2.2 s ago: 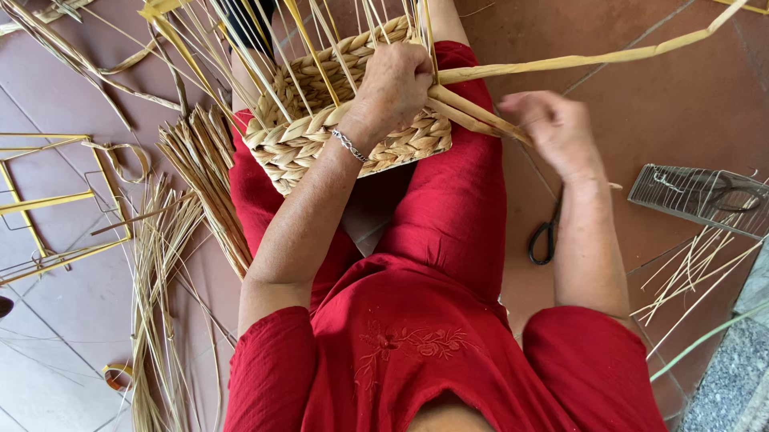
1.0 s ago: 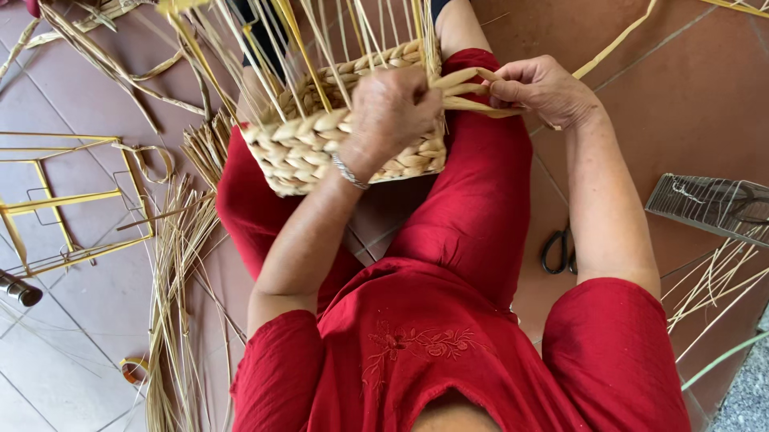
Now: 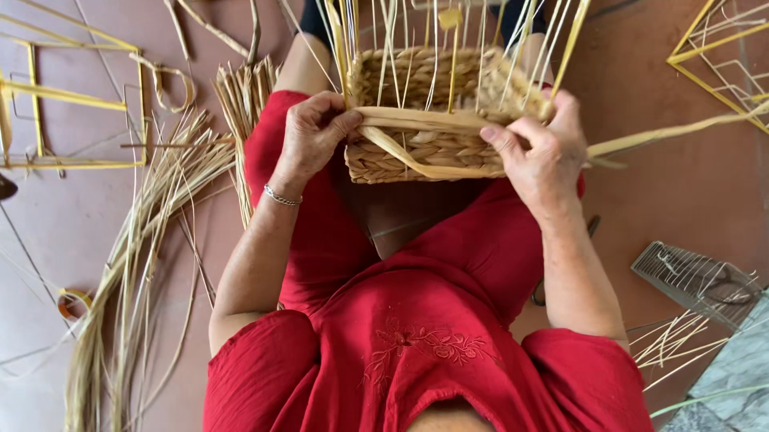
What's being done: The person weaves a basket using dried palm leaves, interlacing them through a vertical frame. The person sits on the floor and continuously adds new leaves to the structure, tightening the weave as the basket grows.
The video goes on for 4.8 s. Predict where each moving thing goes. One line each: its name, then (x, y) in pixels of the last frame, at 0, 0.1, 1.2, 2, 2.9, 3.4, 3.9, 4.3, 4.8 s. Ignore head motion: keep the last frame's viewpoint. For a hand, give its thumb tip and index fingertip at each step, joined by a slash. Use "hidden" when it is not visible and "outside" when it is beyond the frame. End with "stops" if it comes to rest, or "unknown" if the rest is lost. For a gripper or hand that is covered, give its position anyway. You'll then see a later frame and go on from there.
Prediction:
woven basket on yellow wire frame: (439, 114) (437, 112) (454, 112) (467, 106) (455, 111) (466, 111) (468, 111) (468, 108) (458, 111)
long pale dried leaf strip: (595, 150) (580, 162) (511, 189) (529, 180) (592, 88) (531, 95) (579, 118) (577, 130) (594, 115)
bunch of short dried leaf strips: (433, 120) (429, 122) (502, 92) (500, 145) (465, 122) (491, 147) (475, 149) (475, 130) (555, 121)
left hand: (358, 113)/(356, 113) (361, 113)/(356, 105) (415, 122)/(404, 106) (404, 93)/(394, 55) (441, 128)/(439, 108) (427, 91)/(424, 81) (423, 106)/(413, 96) (431, 84)/(417, 43) (431, 109)/(451, 90)
right hand: (479, 135)/(508, 131) (479, 134)/(507, 135) (453, 105)/(464, 101) (435, 123)/(445, 116) (459, 56)/(474, 54) (489, 99)/(502, 97) (446, 106)/(475, 106) (451, 130)/(483, 115) (477, 109)/(491, 113)

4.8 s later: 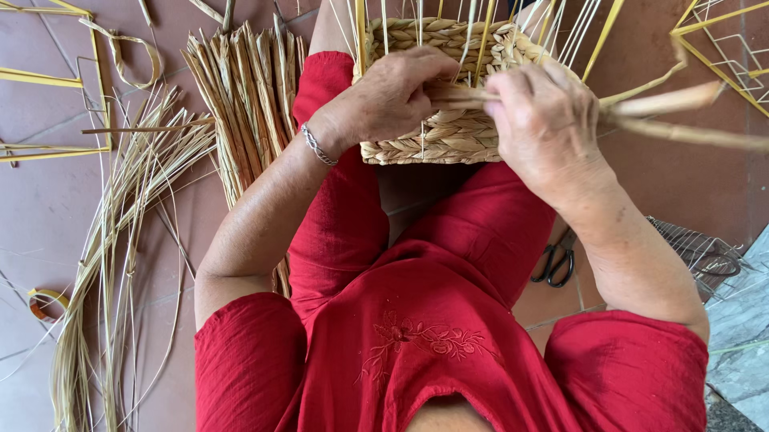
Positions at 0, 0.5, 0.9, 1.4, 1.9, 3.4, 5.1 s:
long pale dried leaf strip: (607, 100) (549, 137) (585, 117) (589, 181) (538, 140) (518, 34) (609, 179)
bunch of short dried leaf strips: (565, 106) (507, 79) (559, 85) (512, 109) (543, 96) (502, 128) (513, 141)
left hand: (433, 89)/(456, 70) (451, 95)/(453, 63) (434, 105)/(439, 98) (452, 67)/(444, 53) (448, 75)/(466, 61) (464, 72)/(468, 74) outside
right hand: (483, 90)/(498, 95) (490, 75)/(494, 70) (461, 79)/(500, 78) (542, 139)/(564, 127) (518, 158)/(539, 134) (542, 66)/(544, 30) (654, 168)/(612, 165)

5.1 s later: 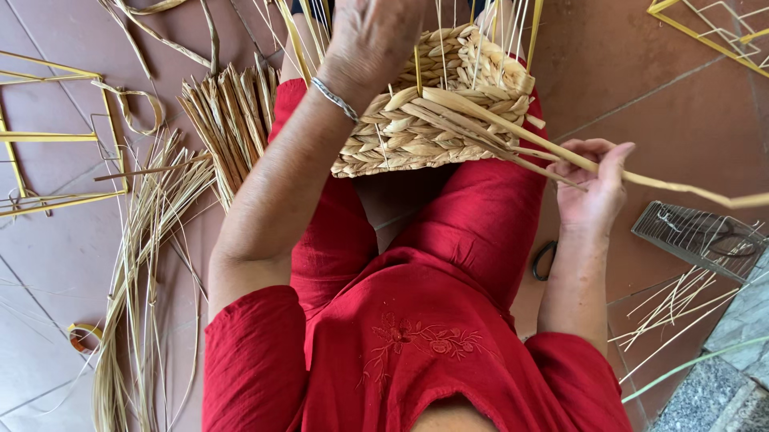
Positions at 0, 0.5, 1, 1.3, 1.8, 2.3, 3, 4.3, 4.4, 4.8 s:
woven basket on yellow wire frame: (427, 102) (416, 100) (418, 96) (418, 100) (411, 103) (414, 97) (413, 104) (415, 98) (411, 101) (407, 98)
long pale dried leaf strip: (589, 164) (563, 139) (565, 133) (571, 143) (627, 163) (639, 180) (576, 155) (643, 54) (657, 62) (612, 76)
bunch of short dried leaf strips: (487, 138) (491, 136) (506, 133) (484, 124) (545, 81) (521, 80) (511, 95) (491, 108) (501, 121) (521, 124)
left hand: (399, 9)/(400, 9) (435, 69)/(410, 84) (426, 75)/(451, 65) (415, 108)/(456, 67) (451, 128)/(447, 97) (435, 100)/(440, 94) (437, 76)/(433, 75) (466, 105)/(459, 101) (473, 107)/(463, 101) (469, 80)/(468, 72)
right hand: (632, 148)/(590, 150) (587, 156)/(552, 175) (555, 147)/(626, 129) (476, 151)/(489, 127) (493, 76)/(497, 81) (468, 82)/(492, 75) (475, 122)/(496, 116) (520, 45)/(527, 45) (521, 51)/(538, 56) (504, 75)/(523, 68)

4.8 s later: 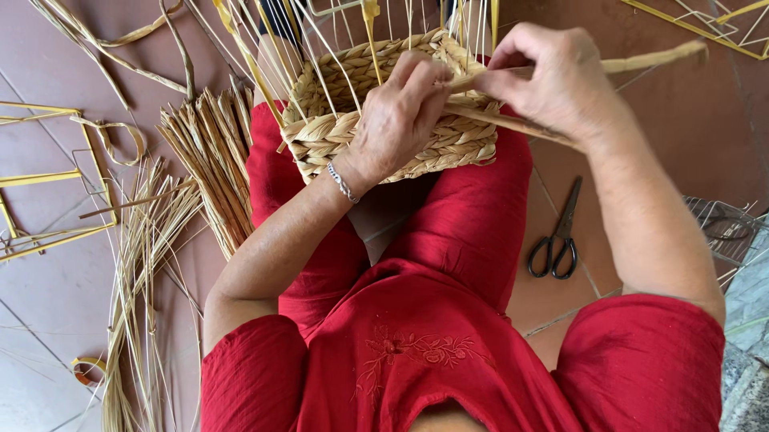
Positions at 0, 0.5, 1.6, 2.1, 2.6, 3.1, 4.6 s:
woven basket on yellow wire frame: (387, 108) (391, 108) (388, 108) (386, 107) (405, 102) (403, 107) (412, 114)
long pale dried leaf strip: (589, 68) (497, 101) (513, 113) (499, 114) (524, 109) (519, 126) (596, 205)
long tan dried leaf strip: hidden hidden hidden hidden hidden (207, 178) (611, 110)
bunch of short dried leaf strips: (505, 122) (502, 140) (525, 105) (505, 81) (520, 73) (520, 87) (500, 96)
left hand: (444, 85)/(442, 78) (443, 69)/(436, 34) (468, 91)/(471, 64) (464, 67)/(457, 66) (205, 158)/(186, 151) (202, 178)/(199, 181) (459, 122)/(466, 114)
right hand: (481, 77)/(499, 67) (490, 95)/(513, 86) (497, 82)/(502, 71) (482, 78)/(502, 81) (518, 68)/(531, 73) (541, 81)/(552, 68) (495, 95)/(520, 90)

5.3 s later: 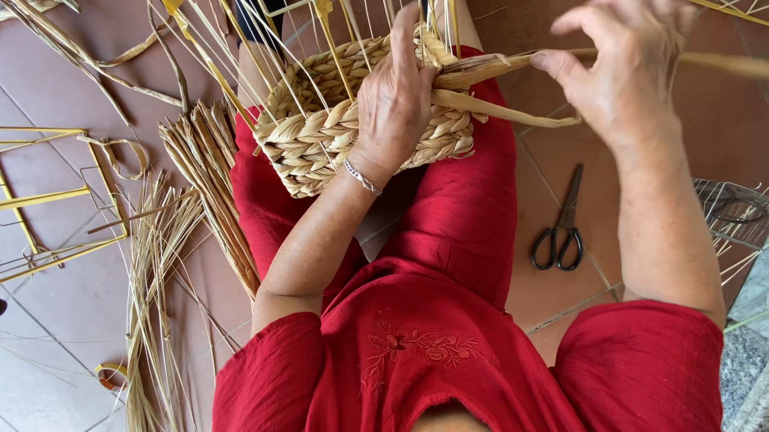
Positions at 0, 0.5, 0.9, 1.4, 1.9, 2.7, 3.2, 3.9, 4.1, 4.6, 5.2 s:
woven basket on yellow wire frame: (363, 114) (363, 113) (370, 116) (371, 109) (379, 111) (380, 111) (378, 111) (373, 110) (375, 111) (375, 105) (368, 102)
long pale dried leaf strip: (511, 115) (612, 105) (624, 129) (610, 122) (623, 155) (565, 137) (617, 111) (492, 1) outside outside (384, 124)
long tan dried leaf strip: (625, 55) (667, 100) (448, 16) (479, 42) (589, 47) (673, 86) (238, 163) (437, 257) (441, 253) (434, 243) (444, 248)
bunch of short dried leaf strips: (475, 68) (502, 77) (483, 80) (486, 77) (507, 81) (517, 75) (523, 71) hidden hidden hidden hidden
left hand: (425, 63)/(406, 23) (439, 95)/(452, 72) (445, 61)/(433, 41) (450, 62)/(452, 58) (467, 79)/(465, 46) (505, 82)/(501, 58) (449, 80)/(449, 63) (453, 123)/(467, 95) (450, 96)/(463, 74) (456, 21)/outside (377, 140)/(372, 165)
right hand: (535, 65)/(562, 52) (536, 112)/(547, 103) (487, 23)/(483, 15) outside/(480, 25) (604, 35)/(581, 39) (652, 96)/(665, 73) (495, 107)/(512, 79) (474, 39)/(478, 28) (472, 41)/(474, 28) (470, 27)/(453, 38) (456, 27)/(476, 31)

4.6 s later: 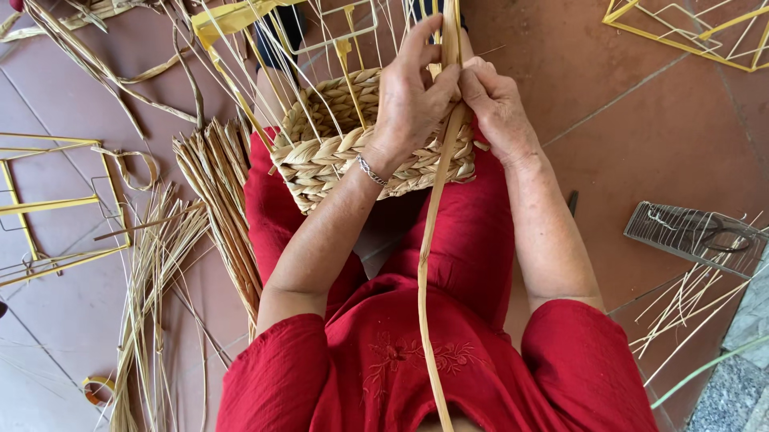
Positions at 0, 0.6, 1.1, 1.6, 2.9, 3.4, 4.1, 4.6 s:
long pale dried leaf strip: (451, 30) (379, 157) (273, 160) (220, 100) (330, 168) (245, 174) (264, 176) (275, 274)
long tan dried leaf strip: (423, 270) (433, 275) (420, 276) (409, 54) (370, 218) (210, 144) (397, 46) (217, 110)
left hand: (451, 65)/(429, 14) (372, 172)/(366, 194) (234, 163)/(258, 160) (404, 117)/(396, 110) (385, 175)/(374, 140) (346, 133)/(355, 120) (418, 89)/(411, 95) (404, 165)/(401, 141)
right hand: (463, 72)/(448, 79) (451, 70)/(469, 74) (459, 103)/(439, 102) (446, 105)/(448, 95) (433, 89)/(441, 65) (434, 143)/(413, 110) (435, 113)/(429, 101) (417, 116)/(415, 113)

